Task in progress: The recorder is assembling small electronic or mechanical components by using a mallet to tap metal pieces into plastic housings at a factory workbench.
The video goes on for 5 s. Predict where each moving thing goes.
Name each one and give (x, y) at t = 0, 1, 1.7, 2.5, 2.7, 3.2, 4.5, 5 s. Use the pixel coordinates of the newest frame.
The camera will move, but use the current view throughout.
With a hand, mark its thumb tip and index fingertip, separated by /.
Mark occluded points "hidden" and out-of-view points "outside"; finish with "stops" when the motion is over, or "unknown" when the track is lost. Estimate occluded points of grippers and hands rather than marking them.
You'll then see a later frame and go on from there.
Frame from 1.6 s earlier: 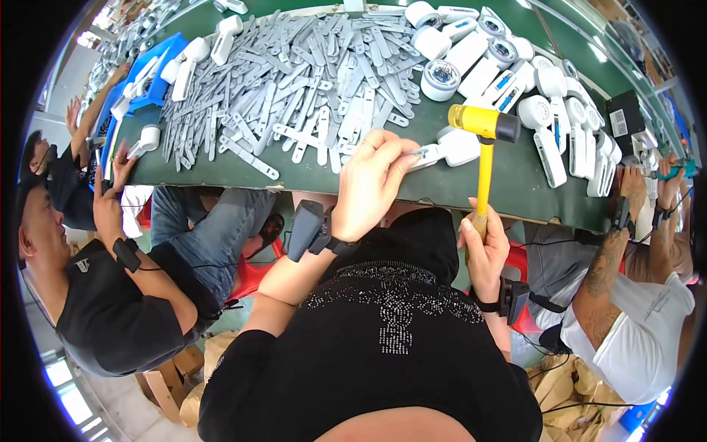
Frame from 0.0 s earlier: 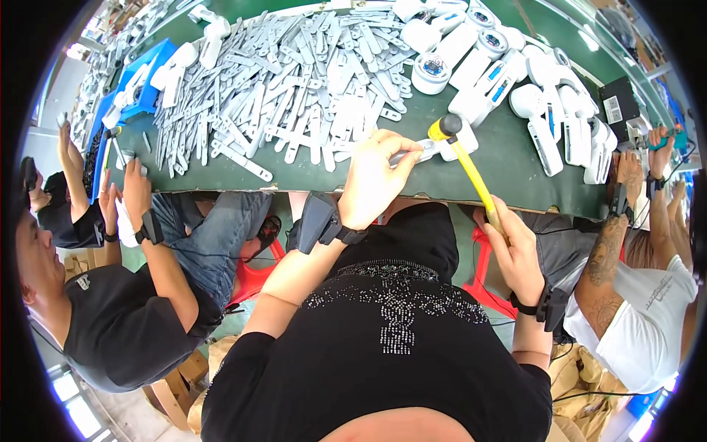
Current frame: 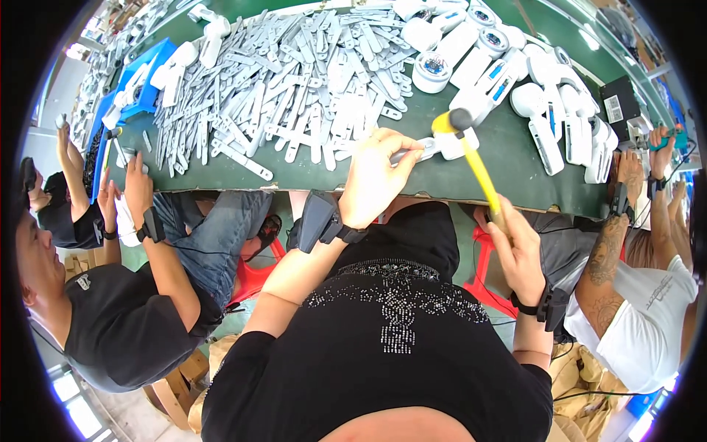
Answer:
yellow mallet with black tip: (475, 164) (470, 164) (448, 181) (451, 183) (460, 178) (488, 183) (471, 179) (484, 179)
gray handle cover strip: (414, 151) (420, 148) (397, 155) (399, 158) (403, 157) hidden (401, 146) (421, 142)
left hand: (416, 154)/(415, 148) (416, 155)/(413, 143) (406, 169)/(394, 137) (403, 169)/(376, 124) (402, 170)/(389, 138) (386, 148)/(415, 151) (397, 146)/(399, 140) (412, 142)/(418, 131)
right hand: (493, 227)/(497, 195) (496, 225)/(498, 191) (476, 240)/(479, 205) (468, 244)/(469, 211) (472, 243)/(474, 212) (484, 245)/(495, 215) (466, 240)/(478, 210) (476, 242)/(487, 212)

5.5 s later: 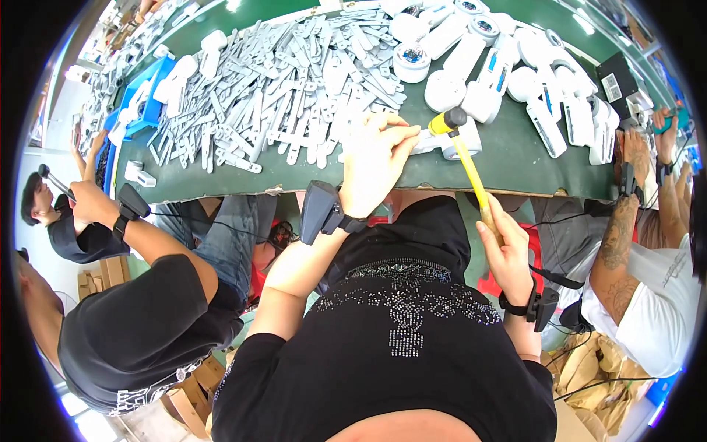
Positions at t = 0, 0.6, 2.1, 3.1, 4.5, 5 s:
yellow mallet with black tip: (468, 164) (468, 162) (446, 172) (437, 179) (515, 138) (487, 114)
white handheld fan: (441, 140) (434, 140) (405, 151) (406, 150) (402, 153) (254, 12)
gray handle cover strip: (423, 136) (419, 138) (398, 149) (398, 154) (397, 153) hidden
left hand: (413, 142)/(414, 132) (413, 142)/(412, 136) (411, 163)/(392, 127) (410, 160)/(387, 125) (390, 164)/(396, 134) (238, 22)/(234, 29)
right hand: (483, 225)/(491, 193) (491, 222)/(494, 188) (479, 235)/(479, 199) (470, 238)/(466, 203) (495, 198)/(504, 167) (473, 168)/(481, 138)

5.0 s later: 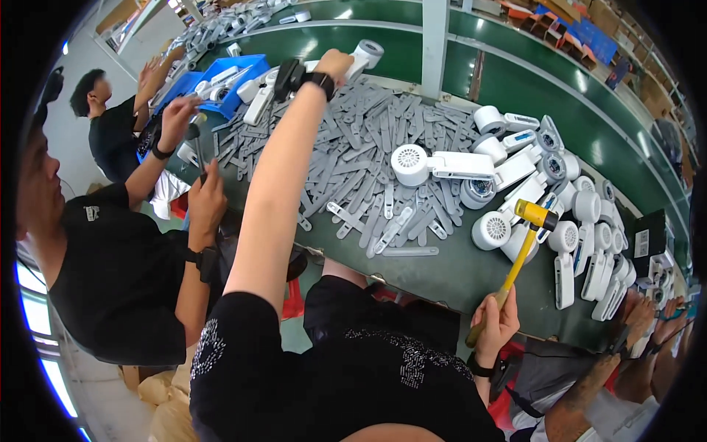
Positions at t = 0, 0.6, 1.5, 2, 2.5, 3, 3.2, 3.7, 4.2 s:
yellow mallet with black tip: (520, 256) (517, 259) (550, 308) (531, 289) (537, 298) (535, 302) (533, 301) (507, 301) (498, 304)
white handheld fan: (357, 64) (384, 49) hidden hidden hidden hidden hidden hidden hidden
white handheld fan: (442, 166) (442, 166) (474, 285) (472, 294) (472, 294) (472, 294) (475, 288) stops
left hand: (340, 66)/(333, 70) (460, 162)/(463, 132) (442, 302)/(456, 304) (420, 224)/(417, 204) (412, 202)/(407, 191) (448, 283)/(454, 262) (449, 274)/(459, 256) (452, 277)/(465, 262) (455, 274)/(458, 264)
right hand: (488, 299)/(505, 275) (489, 302)/(506, 277) (513, 339)/(532, 318) (496, 329)/(515, 306) (498, 339)/(519, 315) (496, 342)/(517, 320) (494, 344)/(515, 321) (477, 353)/(497, 330) (478, 361)/(496, 336)

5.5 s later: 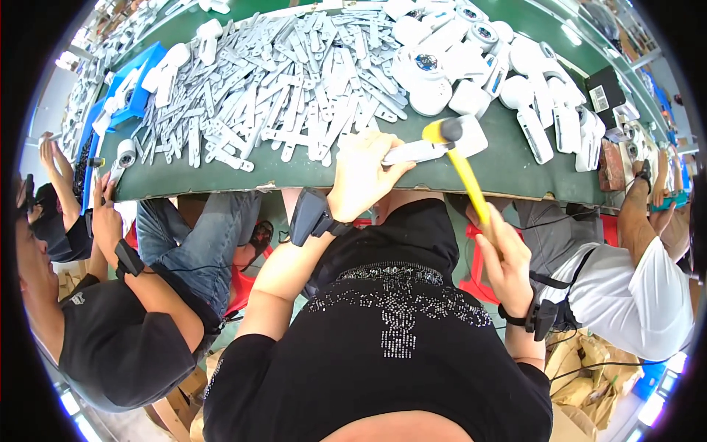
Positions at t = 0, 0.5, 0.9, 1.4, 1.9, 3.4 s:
yellow mallet with black tip: (463, 171) (433, 174) (420, 183) (458, 171) (472, 178) (488, 168)
gray handle cover strip: (411, 150) (405, 154) (415, 144) (407, 147) (427, 163) (420, 133)
left hand: (409, 164)/(401, 143) (406, 164)/(380, 116) (407, 164)/(386, 121) (405, 165)/(391, 133) (423, 175)/(417, 151) (415, 147)/(405, 130)
right hand: (480, 236)/(486, 202) (463, 236)/(464, 201) (456, 238)/(455, 205) (479, 237)/(484, 204) (482, 236)/(489, 206) (475, 226)/(487, 197)

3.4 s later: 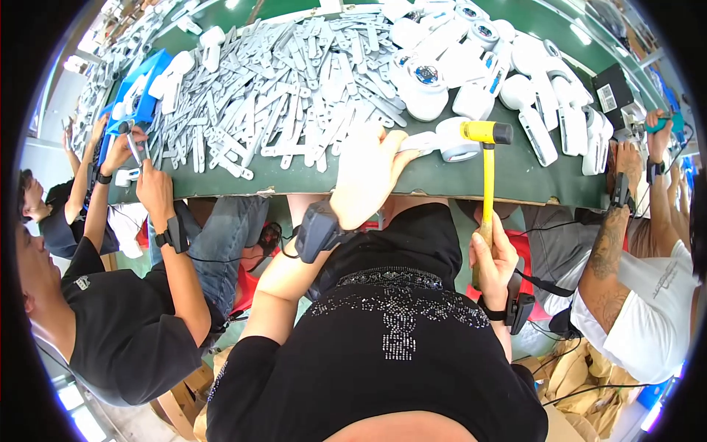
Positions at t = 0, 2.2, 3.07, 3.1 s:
yellow mallet with black tip: (488, 175) (473, 166) (414, 180) (414, 179)
white handheld fan: (436, 141) (426, 151) stops
gray handle cover strip: (416, 140) (399, 155) (404, 149) (404, 149)
left hand: (412, 155)/(402, 138) (397, 164)/(390, 147) (394, 167)/(363, 118) (393, 168)/(363, 119)
right hand: (475, 235)/(488, 205) (484, 235)/(492, 200) (448, 238)/(445, 204) (448, 240)/(446, 206)

